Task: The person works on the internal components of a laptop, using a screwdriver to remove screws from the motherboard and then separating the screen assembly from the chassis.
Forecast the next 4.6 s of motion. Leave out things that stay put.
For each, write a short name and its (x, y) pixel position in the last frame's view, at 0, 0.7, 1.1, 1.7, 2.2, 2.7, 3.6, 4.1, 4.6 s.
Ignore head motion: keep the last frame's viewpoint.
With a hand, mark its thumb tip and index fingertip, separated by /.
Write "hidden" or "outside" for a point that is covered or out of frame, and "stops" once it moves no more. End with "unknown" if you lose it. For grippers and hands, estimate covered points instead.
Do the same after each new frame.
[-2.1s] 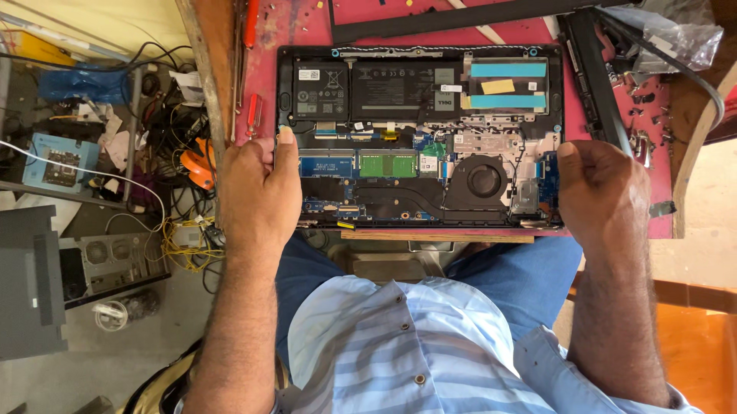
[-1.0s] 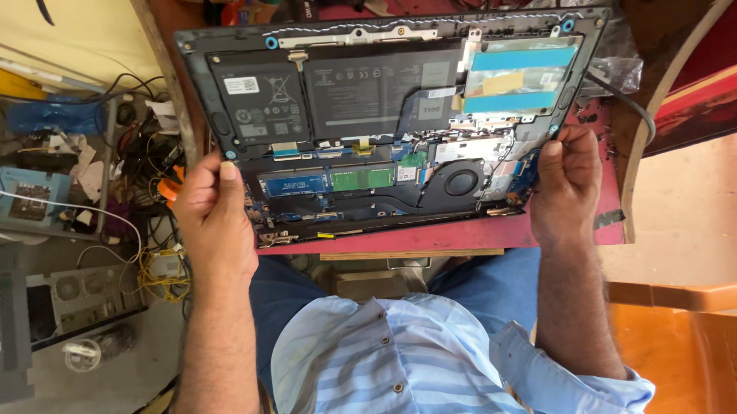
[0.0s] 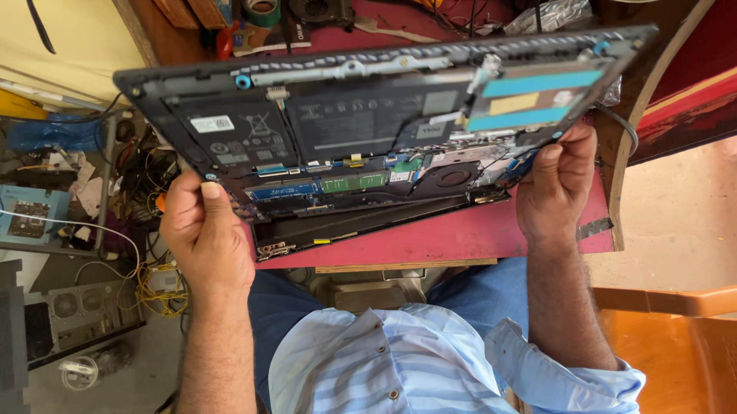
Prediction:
laptop chassis with keyboard and motherboard: (380, 133) (412, 207) (427, 224) (424, 230) (416, 221) (402, 237) (433, 269) (428, 219) (423, 197)
left hand: (214, 181)/(220, 169) (240, 219)/(236, 207) (258, 222)/(258, 217) (255, 250)/(248, 234) (229, 240)/(228, 238) (224, 281)/(221, 273) (267, 301)/(264, 289) (244, 244)/(240, 230) (216, 215)/(225, 202)
right hand: (553, 149)/(554, 140) (566, 188)/(586, 178) (596, 198)/(596, 185) (596, 190)/(590, 187) (583, 178)/(594, 181) (554, 182)/(564, 170) (583, 200)/(566, 194) (565, 196)/(567, 186) (571, 174)/(585, 174)

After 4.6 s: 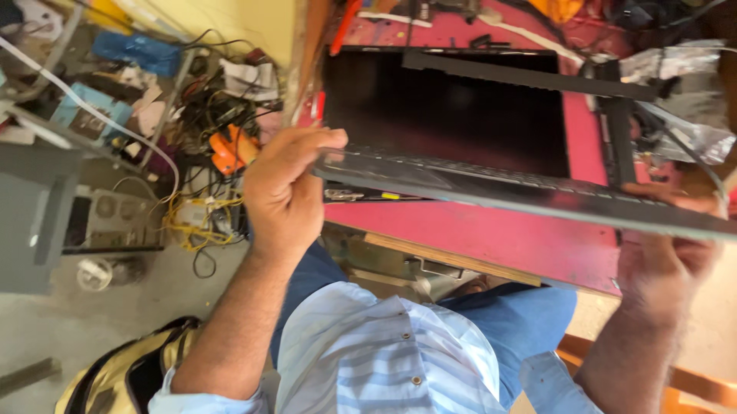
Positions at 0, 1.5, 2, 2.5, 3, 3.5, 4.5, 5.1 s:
laptop chassis with keyboard and motherboard: (507, 192) (476, 101) (460, 100) (445, 92) (437, 98) (439, 108) (449, 99) (453, 89)
left hand: (319, 150)/(336, 138) (295, 85)/(295, 70) (282, 106)/(283, 88) (278, 103)/(281, 88) (278, 104)/(283, 89) (279, 108)/(288, 103) (282, 113)/(291, 108) (282, 110)/(291, 110)
right hand: (650, 215)/(665, 218) (626, 160)/(635, 153) (616, 147)/(623, 139) (608, 135)/(606, 126) (587, 133)/(582, 122) (584, 135)/(579, 116) (592, 142)/(609, 100) (595, 144)/(615, 99)

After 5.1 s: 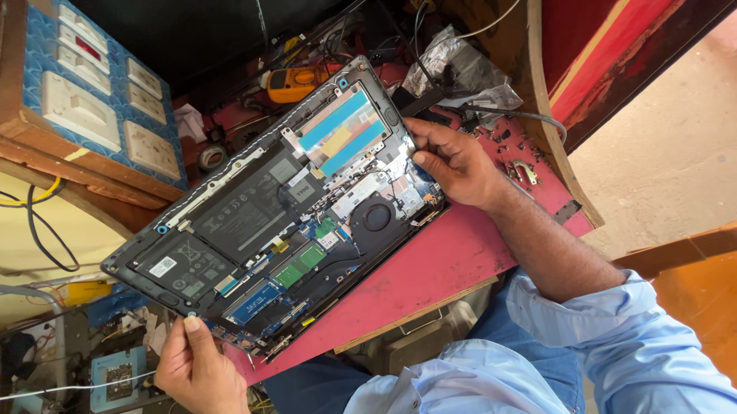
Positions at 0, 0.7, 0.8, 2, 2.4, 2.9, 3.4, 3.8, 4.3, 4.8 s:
laptop chassis with keyboard and motherboard: (290, 209) (292, 218) (293, 218) (296, 221) (290, 227) (287, 227) (284, 227) stops
left hand: (192, 319)/(201, 309) (176, 307)/(188, 302) (179, 305)/(190, 301) (195, 288)/(206, 281) (196, 291)/(205, 283) (202, 290)/(206, 283) (207, 290)/(207, 284) stops
right hand: (418, 158)/(402, 123) (413, 160)/(394, 127) (411, 160)/(394, 129) (423, 235)/(425, 226) (418, 228)/(424, 224) (420, 232)/(424, 225) (421, 224)/(428, 220) (417, 231)/(418, 225) (422, 228)/(420, 221) (422, 220)/(417, 205)

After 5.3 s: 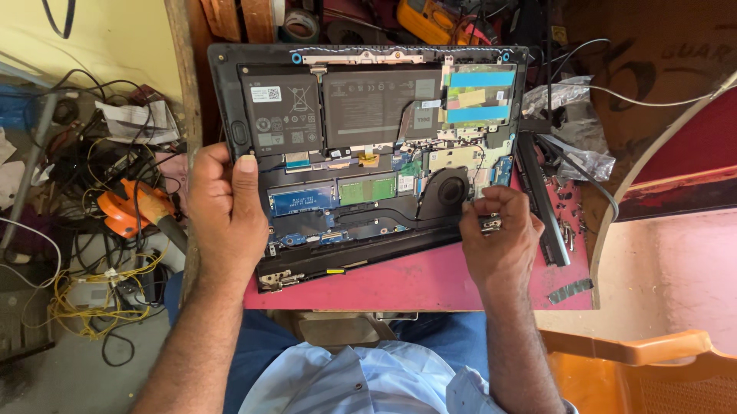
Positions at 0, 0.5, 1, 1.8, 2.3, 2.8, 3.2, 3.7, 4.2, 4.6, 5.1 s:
right hand: (470, 210)/(490, 196) (482, 194)/(507, 167) (477, 181)/(507, 163) (487, 186)/(496, 170) (493, 154)/(499, 142) (490, 132)/(492, 134) (488, 135)/(494, 131) (480, 176)/(487, 161) (419, 175)/(417, 160) (426, 175)/(426, 164) (425, 162)/(425, 151)

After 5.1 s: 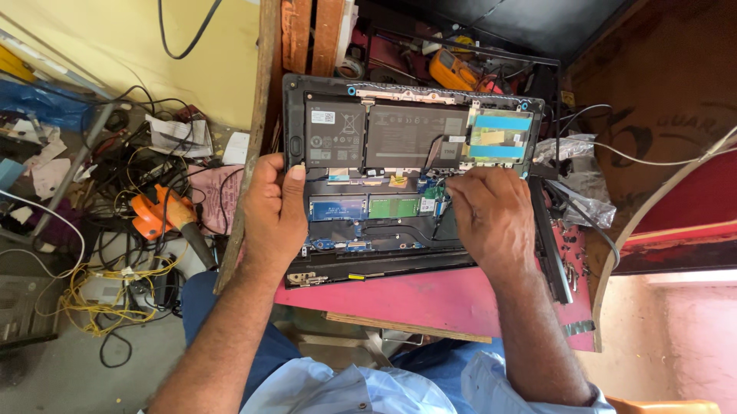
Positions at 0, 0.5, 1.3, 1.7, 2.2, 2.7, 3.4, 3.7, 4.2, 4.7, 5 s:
small green circuit board: (434, 192) (431, 193) (424, 193) (424, 194) (424, 196) (476, 162) (522, 232) hidden hidden hidden hidden
right hand: (451, 190)/(452, 181) (438, 207)/(442, 196) (435, 205)/(437, 196) (437, 208)/(437, 200) (444, 202)/(430, 193) (492, 173)/(488, 174) (536, 236)/(535, 225) (618, 193)/(622, 178) (590, 210)/(586, 194) (487, 203)/(463, 190) (465, 208)/(438, 195)

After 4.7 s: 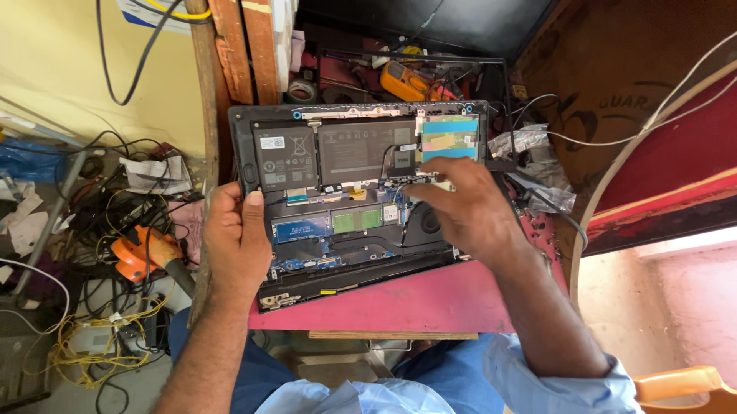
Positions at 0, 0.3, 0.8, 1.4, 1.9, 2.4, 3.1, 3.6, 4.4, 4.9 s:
right hand: (442, 200)/(416, 191) (423, 209)/(394, 199) (422, 209)/(391, 199) (419, 186)/(413, 184) (425, 181)/(422, 177) (437, 185)/(433, 177) (477, 181)/(483, 169) (412, 204)/(397, 192) (492, 185)/(482, 187) (492, 232)/(525, 187)

